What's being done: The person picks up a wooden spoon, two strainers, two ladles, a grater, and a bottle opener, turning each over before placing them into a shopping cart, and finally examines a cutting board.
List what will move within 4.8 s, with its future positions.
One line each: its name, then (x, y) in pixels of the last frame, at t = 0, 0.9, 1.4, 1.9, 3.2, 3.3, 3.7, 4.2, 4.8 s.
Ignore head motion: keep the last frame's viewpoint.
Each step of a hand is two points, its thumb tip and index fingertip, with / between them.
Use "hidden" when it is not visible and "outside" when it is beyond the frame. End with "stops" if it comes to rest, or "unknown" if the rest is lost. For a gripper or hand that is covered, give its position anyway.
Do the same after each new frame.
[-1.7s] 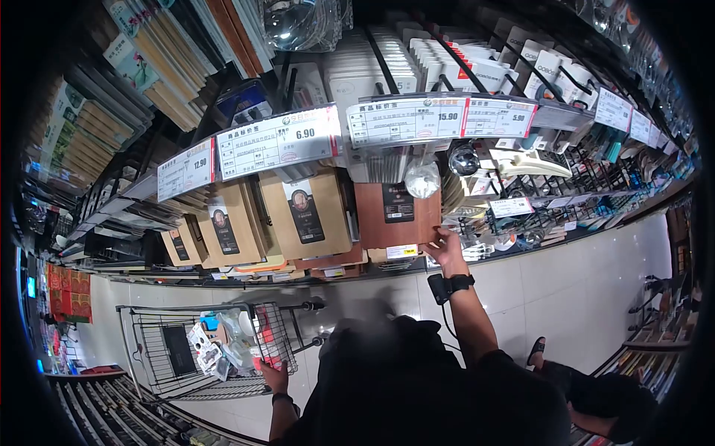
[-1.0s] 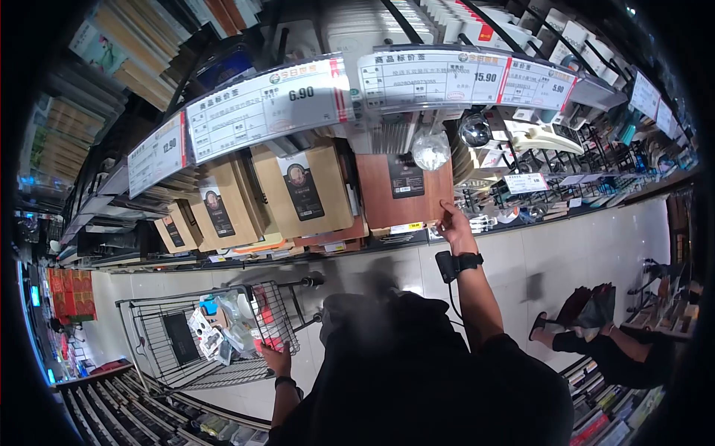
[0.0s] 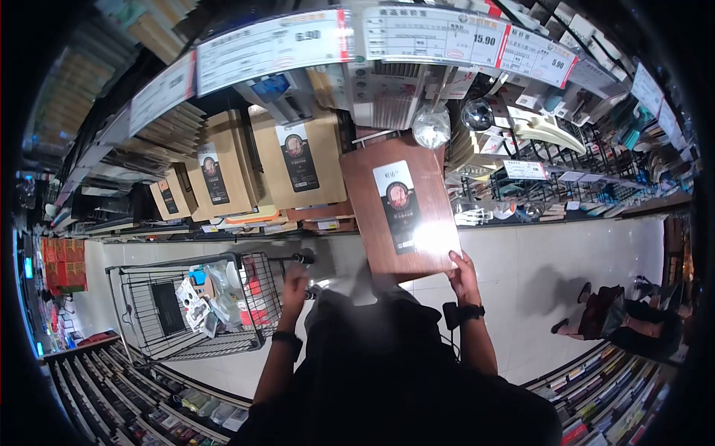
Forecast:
reddish-brown wooden cutting board with metal handle: (400, 205) (322, 334) (146, 412) (132, 408) (128, 418) (129, 415) (149, 405) (127, 392) (120, 386)
left hand: (307, 277)/(299, 264) (286, 355)/(288, 334) (158, 434)/(144, 408) (155, 437)/(140, 412) outside/(145, 410) outside/(151, 407) (191, 439)/(164, 418) outside/(163, 423) outside/(158, 424)
right hand: (452, 254)/(451, 247) (390, 389)/(386, 367) outside outside outside outside outside outside/(191, 440) outside/(191, 436)

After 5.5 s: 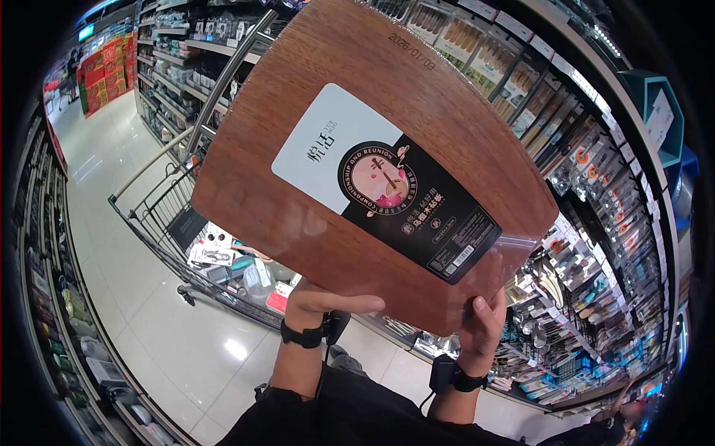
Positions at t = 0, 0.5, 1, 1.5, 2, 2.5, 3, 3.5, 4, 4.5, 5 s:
reddish-brown wooden cutting board with metal handle: (378, 183) (367, 189) (354, 184) (369, 215) (409, 254) (408, 260) (412, 265) (413, 267) (417, 270) stops
left hand: (376, 306)/(371, 254) (376, 306)/(368, 256) (364, 302)/(357, 255) (317, 326)/(315, 259) (311, 311)/(347, 249) (281, 326)/(336, 266) unknown
right hand: (479, 300)/(484, 262) (479, 299)/(482, 261) (461, 302)/(462, 266) (543, 306)/(524, 264) (492, 311)/(495, 259) (487, 331)/(502, 270) (488, 337)/(507, 276) (490, 333)/(509, 272) (494, 335)/(510, 273) (498, 331)/(511, 275) (497, 331)/(511, 277)

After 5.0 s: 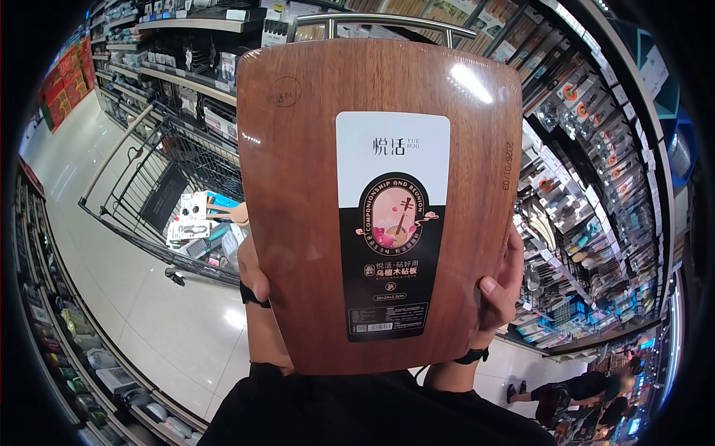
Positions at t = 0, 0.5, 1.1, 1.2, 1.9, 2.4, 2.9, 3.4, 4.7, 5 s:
right hand: (489, 284)/(501, 217) (486, 280)/(500, 215) (486, 276)/(496, 206) (487, 277)/(496, 205) (489, 267)/(501, 206) (486, 267)/(499, 205) (483, 262)/(496, 199) (483, 257)/(496, 201) (472, 255)/(489, 197) (471, 255)/(487, 197)

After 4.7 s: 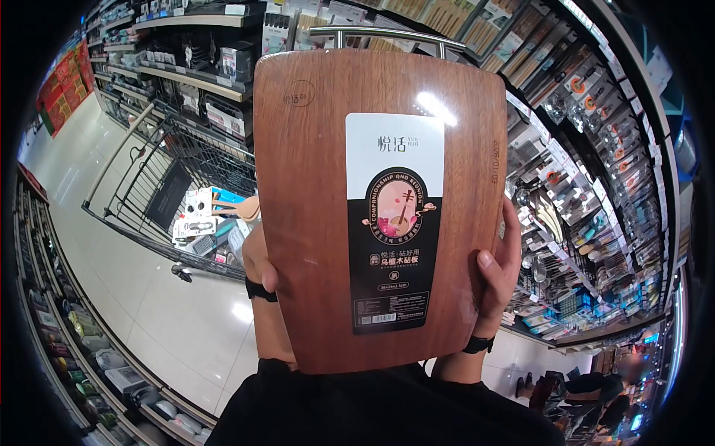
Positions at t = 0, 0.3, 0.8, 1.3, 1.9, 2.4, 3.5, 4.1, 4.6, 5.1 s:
reddish-brown wooden cutting board with metal handle: (389, 212) (386, 212) (387, 214) (387, 213) (381, 206) (373, 203) (449, 253) (442, 257) (454, 273) (455, 277)
right hand: (486, 254)/(501, 194) (485, 254)/(499, 194) (487, 258)/(498, 196) (488, 261)/(500, 196) (478, 249)/(491, 187) (450, 226)/(460, 188) (410, 221)/(381, 232) (401, 232)/(364, 248) (407, 256)/(370, 271) (413, 267)/(372, 282)

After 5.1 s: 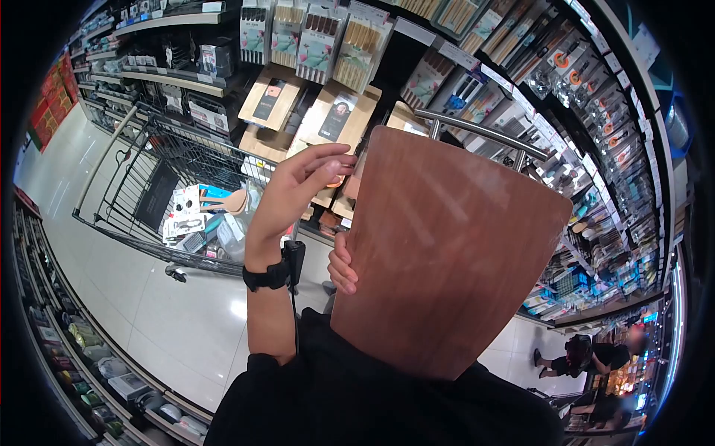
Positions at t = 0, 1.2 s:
reddish-brown wooden cutting board with metal handle: (439, 252) (414, 220)
left hand: (337, 164)/(347, 150) (344, 193)/(329, 147)
right hand: (394, 243)/(352, 262) (492, 209)/(485, 192)

